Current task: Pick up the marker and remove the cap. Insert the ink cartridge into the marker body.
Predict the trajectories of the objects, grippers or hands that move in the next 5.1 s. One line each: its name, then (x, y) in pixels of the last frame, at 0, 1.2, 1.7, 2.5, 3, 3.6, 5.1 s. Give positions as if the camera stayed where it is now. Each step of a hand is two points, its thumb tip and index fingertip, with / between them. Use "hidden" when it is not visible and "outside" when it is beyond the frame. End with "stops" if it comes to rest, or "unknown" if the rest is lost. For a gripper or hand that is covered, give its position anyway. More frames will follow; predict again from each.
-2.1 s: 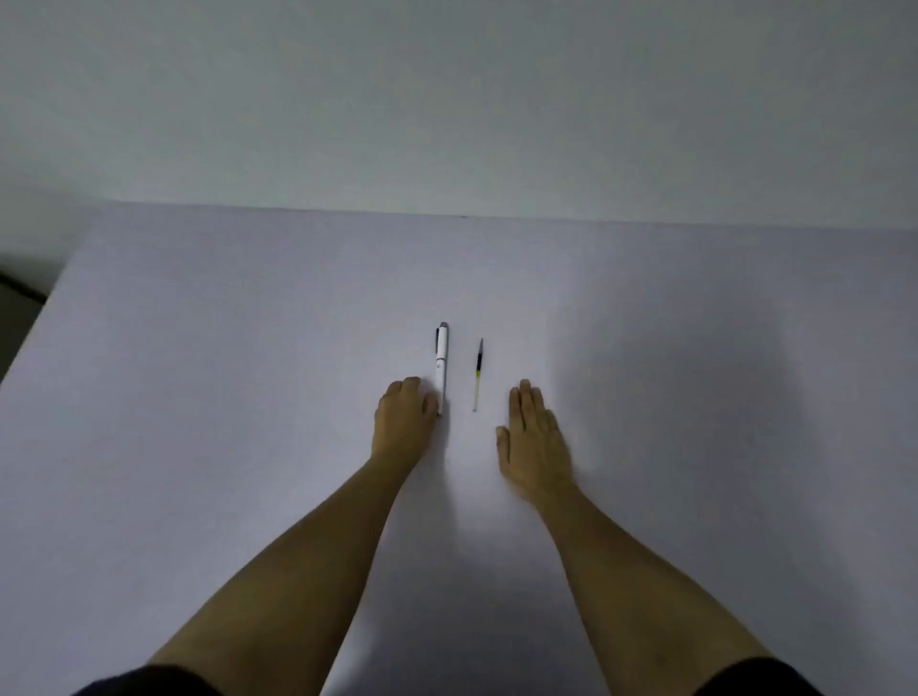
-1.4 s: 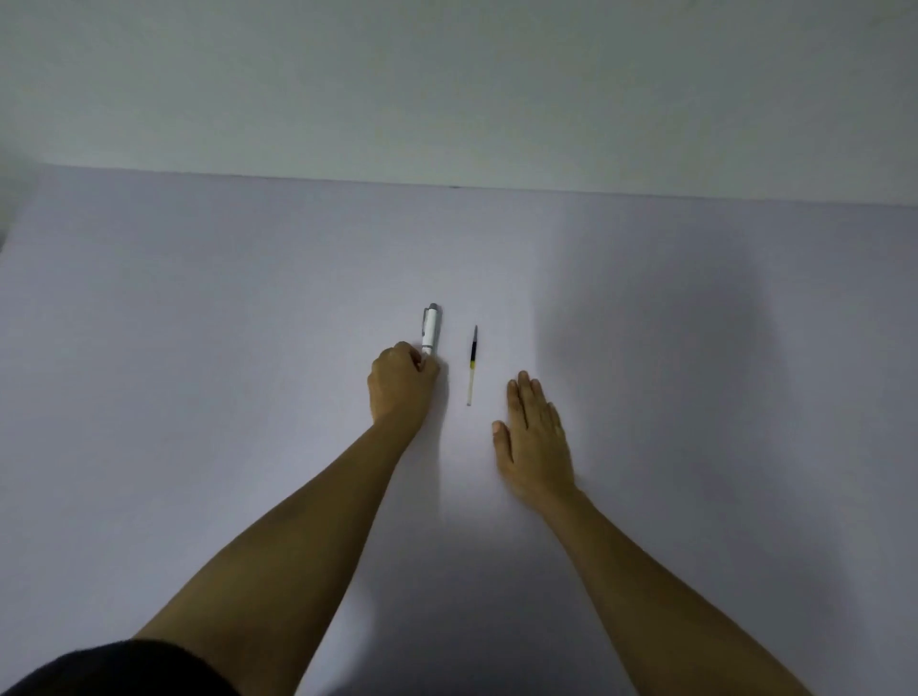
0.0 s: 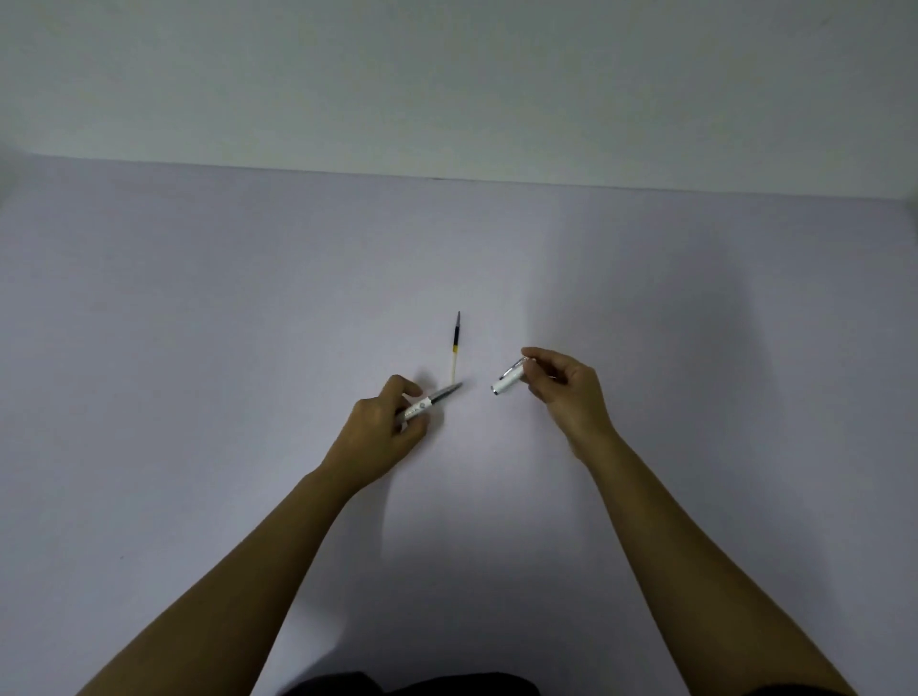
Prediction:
white marker body: (415, 410) (427, 388) (437, 380) (441, 385) (442, 386) (446, 391) (438, 395)
white marker cap: (508, 377) (505, 401) stops
metallic marker grip section: (445, 392) (469, 372) (480, 367) (487, 378) (490, 379) (486, 387) (504, 358)
left hand: (424, 413)/(421, 401) (431, 390)/(435, 375) (436, 384)/(432, 386) (434, 394)/(438, 382) (437, 393)/(441, 384) (441, 400)/(445, 390) (440, 405)/(439, 398)
right hand: (523, 365)/(518, 353) (477, 342)/(467, 344) (463, 387)/(460, 364) (474, 380)/(474, 379) (468, 375)/(471, 369) (480, 366)/(485, 387) (497, 356)/(502, 342)

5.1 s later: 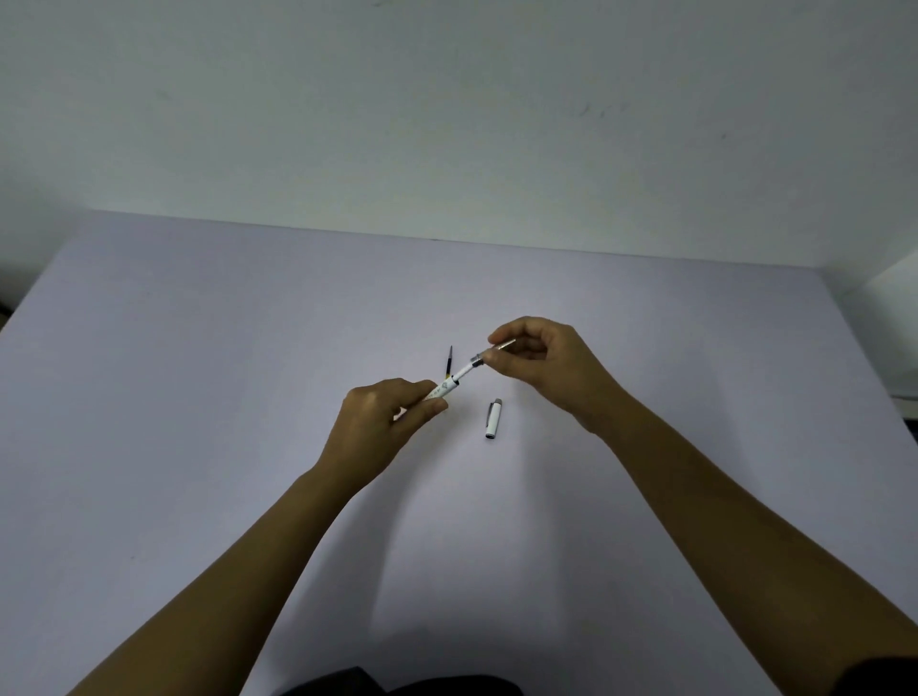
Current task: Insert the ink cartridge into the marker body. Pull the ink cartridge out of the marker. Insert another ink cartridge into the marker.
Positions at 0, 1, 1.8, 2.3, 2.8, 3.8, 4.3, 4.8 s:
white marker body: (438, 392) (428, 397) (432, 386) (418, 401) (401, 383) (390, 372) (413, 384) (427, 376)
metallic marker grip section: (491, 353) (504, 420) stops
white ink cartridge: (463, 370) (447, 368) (452, 359) (471, 342) (463, 377) stops
clear ink cartridge with black and yellow bands: (448, 372) (448, 372) (448, 372) (448, 372) (448, 372) (434, 349) (454, 319) (468, 332)
left hand: (439, 400)/(438, 396) (430, 408)/(429, 409) (434, 398)/(436, 395) (418, 410)/(418, 409) (403, 391)/(402, 397) (391, 381)/(390, 391) (413, 396)/(414, 389) (424, 387)/(424, 387)
right hand: (485, 356)/(489, 345) (500, 422)/(508, 418) (465, 364)/(456, 363) (490, 321)/(482, 320) (459, 355)/(472, 358) (433, 341)/(436, 338) (463, 307)/(466, 301) (477, 318)/(484, 300)

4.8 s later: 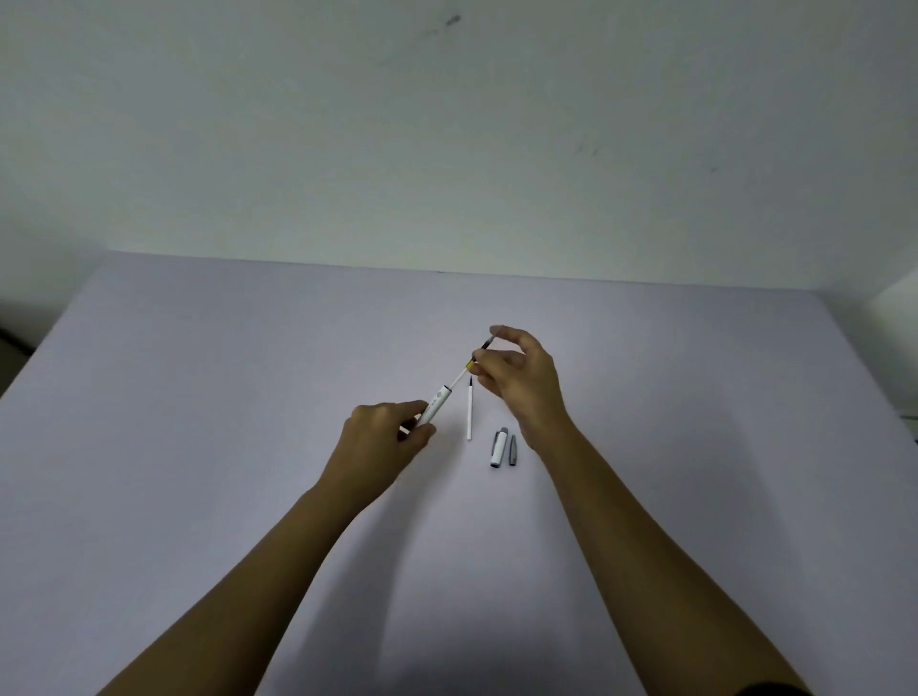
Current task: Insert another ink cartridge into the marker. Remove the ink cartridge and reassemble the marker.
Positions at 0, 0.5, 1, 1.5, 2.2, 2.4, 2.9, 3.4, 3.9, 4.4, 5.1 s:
white marker body: (432, 408) (449, 400) (439, 402) (429, 403) (437, 415) (437, 415) (436, 407) (437, 398) (435, 391) stops
metallic marker grip section: (512, 451) (512, 451) (512, 451) (521, 426) (502, 360) (500, 362) (492, 373) (487, 388) (484, 382) stops
clear ink cartridge with black and yellow bands: (470, 364) (473, 376) (463, 371) (454, 372) (465, 391) (465, 391) (467, 387) hidden hidden hidden hidden
left hand: (429, 419)/(429, 418) (441, 415)/(427, 432) (431, 418)/(411, 439) (420, 418)/(404, 437) (427, 426)/(414, 444) (427, 425)/(416, 440) (423, 416)/(421, 420) (420, 403)/(430, 398) (417, 402)/(423, 392) stops
right hand: (480, 350)/(485, 333) (478, 364)/(468, 359) (526, 435)/(525, 430) (520, 418)/(517, 412) (510, 361)/(509, 351) (507, 362)/(506, 352) (495, 377)/(499, 366) (487, 394)/(489, 385) (485, 387)/(484, 381) (483, 374)/(486, 391) (483, 373)/(486, 384)

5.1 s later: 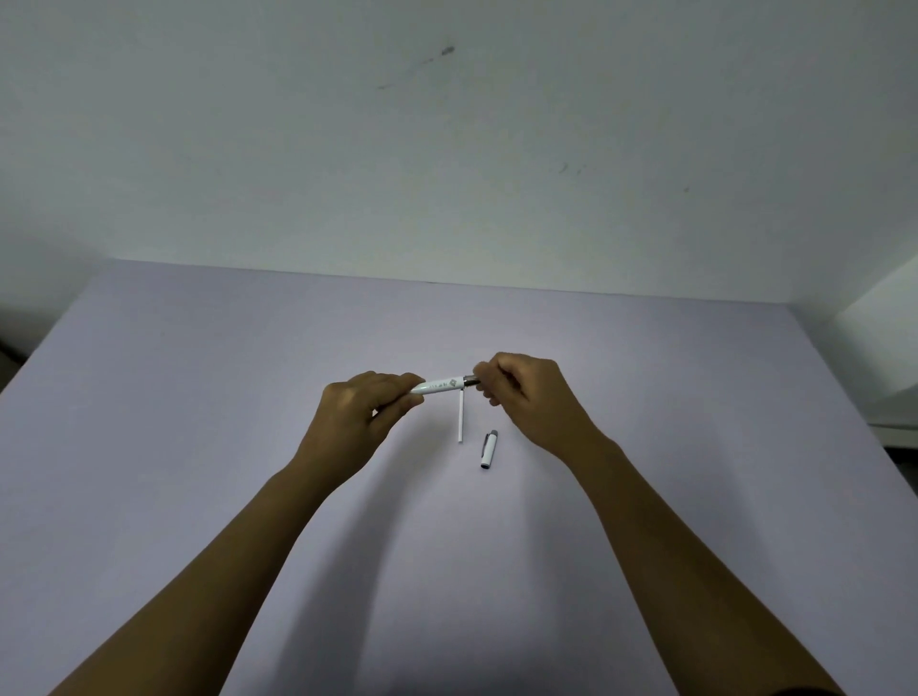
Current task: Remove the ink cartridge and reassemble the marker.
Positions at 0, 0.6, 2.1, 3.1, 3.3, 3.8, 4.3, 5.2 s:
white marker body: (435, 386) (434, 385) (439, 389) (420, 390) (417, 394) (417, 411) (421, 410) (420, 422)
white marker cap: (489, 449) (489, 449) (489, 449) (488, 450) (496, 439) (495, 380) (477, 384) (428, 393)
metallic marker grip section: (472, 380) (481, 375) (471, 383) (458, 378) (455, 381) (455, 393) (452, 397) hidden
left hand: (415, 395)/(422, 383) (414, 395)/(421, 381) (418, 399)/(423, 387) (405, 399)/(408, 395) (401, 405)/(405, 398) (401, 423)/(405, 413) (403, 422)/(408, 412) (415, 433)/(410, 448)
right hand: (475, 368)/(478, 380) (478, 378)/(475, 374) (476, 375)/(473, 382) (489, 443)/(493, 437) (500, 433)/(509, 431) (512, 371)/(517, 377) (493, 374)/(502, 383) (485, 425)/(494, 412)

